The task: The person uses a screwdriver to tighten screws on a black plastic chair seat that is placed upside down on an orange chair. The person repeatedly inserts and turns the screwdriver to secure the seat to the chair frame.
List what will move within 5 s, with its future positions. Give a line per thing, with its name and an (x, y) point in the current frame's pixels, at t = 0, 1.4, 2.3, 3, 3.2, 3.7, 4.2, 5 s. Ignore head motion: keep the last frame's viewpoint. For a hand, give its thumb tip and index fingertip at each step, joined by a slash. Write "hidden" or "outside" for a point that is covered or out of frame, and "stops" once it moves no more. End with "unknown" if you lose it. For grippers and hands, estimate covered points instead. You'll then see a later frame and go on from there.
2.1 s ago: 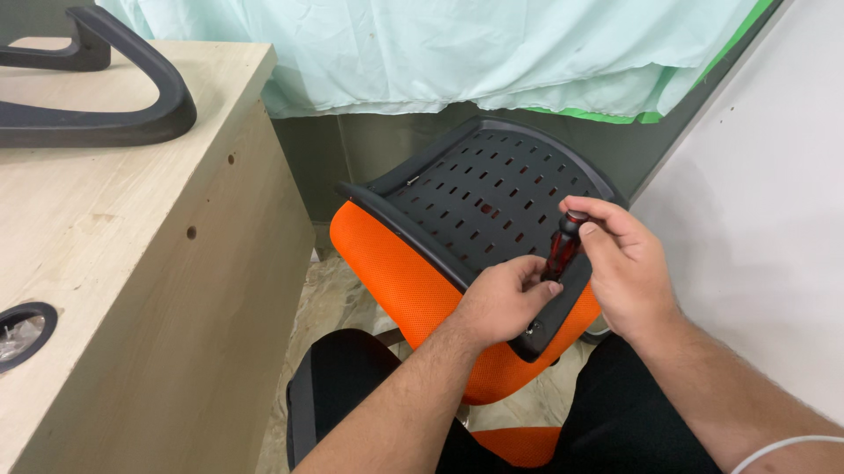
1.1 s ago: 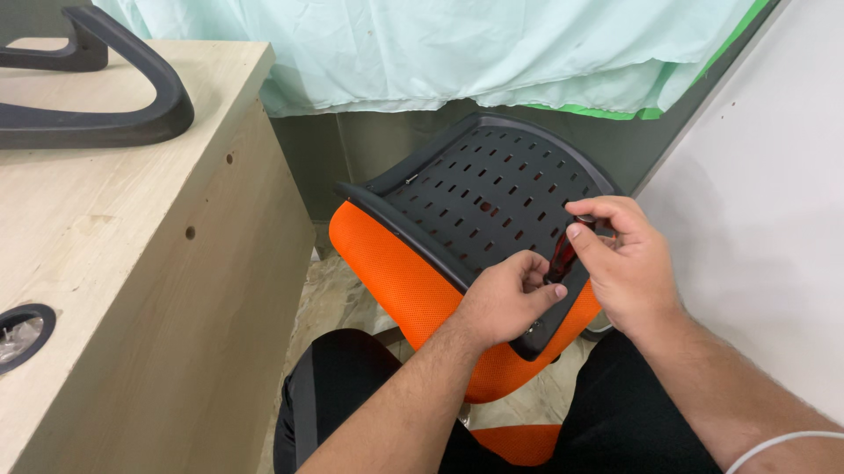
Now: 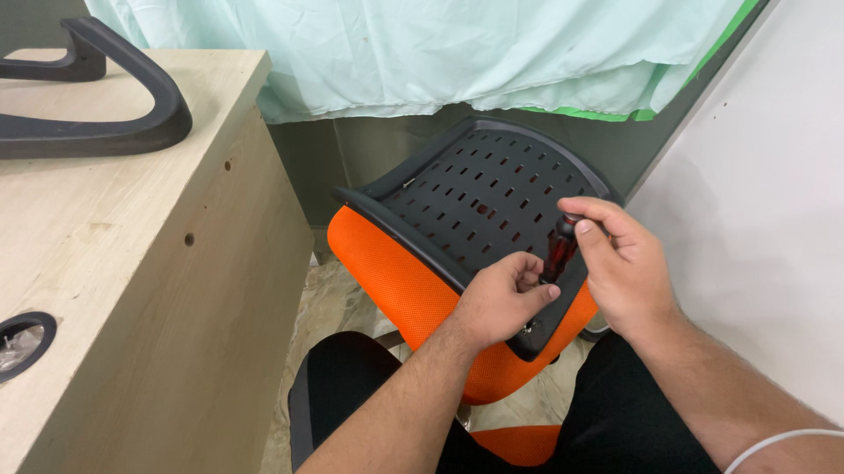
left hand: (556, 291)/(543, 272) (554, 281)/(553, 274) (551, 279)/(556, 273) (555, 280)/(549, 270) (552, 268)/(558, 258) (560, 288)/(551, 274) (548, 308)/(541, 298) (527, 336)/(507, 337)
right hand: (580, 225)/(562, 209) (581, 224)/(562, 204) (585, 224)/(567, 201) (590, 218)/(571, 201) (596, 218)/(577, 197) (594, 214)/(577, 200) (609, 217)/(588, 202) (580, 227)/(574, 205)

